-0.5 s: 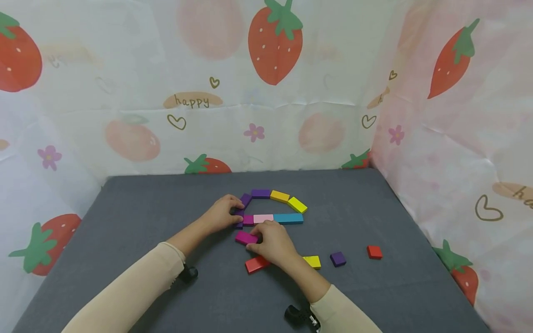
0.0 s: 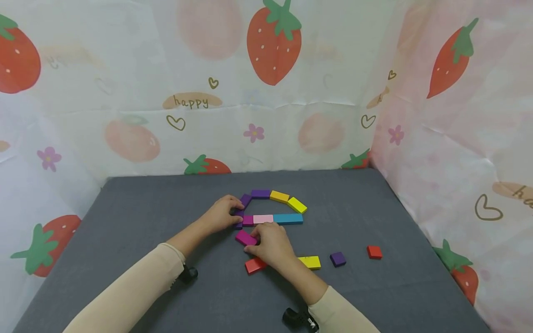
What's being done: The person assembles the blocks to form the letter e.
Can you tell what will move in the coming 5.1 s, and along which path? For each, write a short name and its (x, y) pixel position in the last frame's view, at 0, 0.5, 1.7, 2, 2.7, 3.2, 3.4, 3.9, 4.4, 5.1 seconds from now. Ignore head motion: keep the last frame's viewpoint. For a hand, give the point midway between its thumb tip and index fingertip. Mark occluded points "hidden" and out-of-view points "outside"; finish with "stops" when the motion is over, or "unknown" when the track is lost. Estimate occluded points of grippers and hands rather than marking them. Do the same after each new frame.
right hand: (246, 238) (245, 239) (242, 237) (241, 237) (241, 237) (242, 236) (243, 237) (247, 245) (248, 254) (249, 258)

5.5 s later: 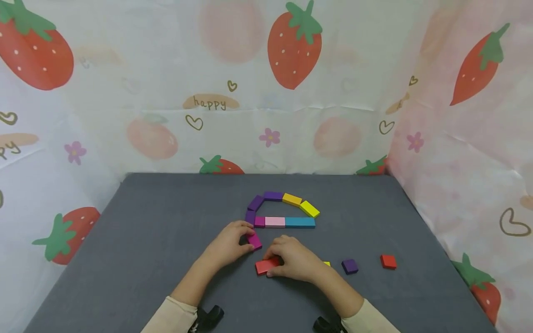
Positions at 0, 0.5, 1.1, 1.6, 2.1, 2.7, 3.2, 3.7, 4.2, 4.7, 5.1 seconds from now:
long red block: (267, 265) (268, 261) (272, 253) stops
left hand: (252, 235) (252, 235) (252, 235) (252, 235) (252, 235) (252, 235) (252, 235) (252, 235) (257, 238) (265, 245) (269, 247)
right hand: (262, 261) (263, 256) (266, 250) (266, 250) (265, 250) (265, 250) (265, 249) (265, 249) (266, 250) (275, 245) (289, 244)

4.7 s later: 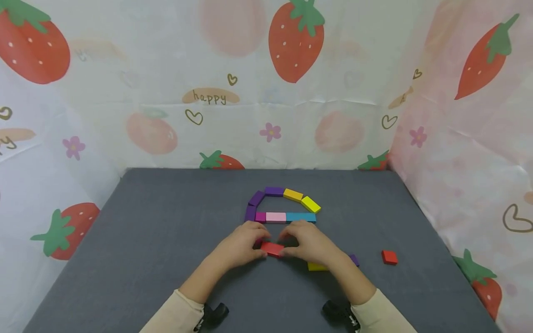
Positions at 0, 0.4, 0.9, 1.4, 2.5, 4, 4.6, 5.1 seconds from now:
long yellow block: (318, 265) (318, 265) (318, 265) (318, 265) (321, 266) (297, 255) stops
right hand: (276, 241) (290, 240) (303, 248) (308, 257) (309, 259) (287, 249) stops

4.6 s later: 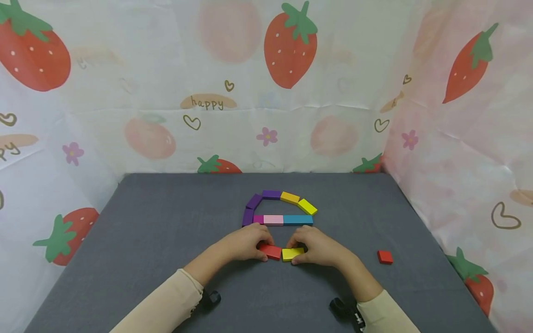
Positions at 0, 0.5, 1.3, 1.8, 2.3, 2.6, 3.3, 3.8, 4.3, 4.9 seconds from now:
left hand: (268, 247) (268, 247) (268, 248) (271, 248) (281, 250) (286, 250) stops
right hand: (284, 250) (284, 250) (284, 250) (285, 250) (289, 248) (297, 244) (322, 239) (336, 247) (337, 255) (337, 257)

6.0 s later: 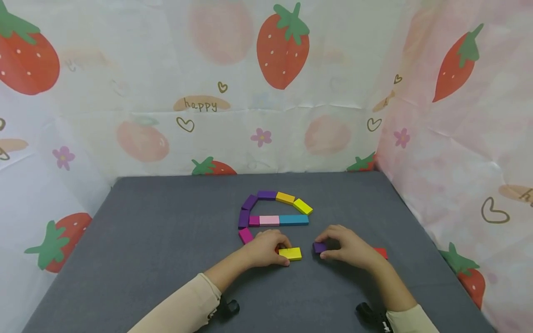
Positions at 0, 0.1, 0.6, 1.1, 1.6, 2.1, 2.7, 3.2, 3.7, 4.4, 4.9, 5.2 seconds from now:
small purple block: (320, 248) (317, 248) (309, 251) stops
right hand: (310, 244) (308, 243) (301, 245) (298, 247) (297, 248) (297, 248) (298, 247) (321, 237) (350, 236) (364, 244) stops

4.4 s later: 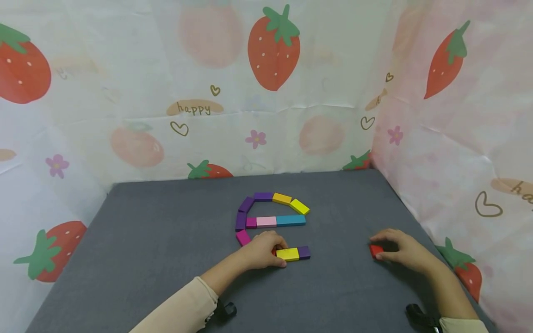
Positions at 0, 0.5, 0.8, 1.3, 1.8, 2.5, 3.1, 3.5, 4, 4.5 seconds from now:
small red block: (376, 251) (377, 250) (377, 250) (364, 246) (344, 244) (319, 246) (314, 249) stops
right hand: (362, 242) (363, 245) (362, 245) (350, 241) (332, 239) (309, 241) (304, 246) (303, 246) (304, 246) (308, 241)

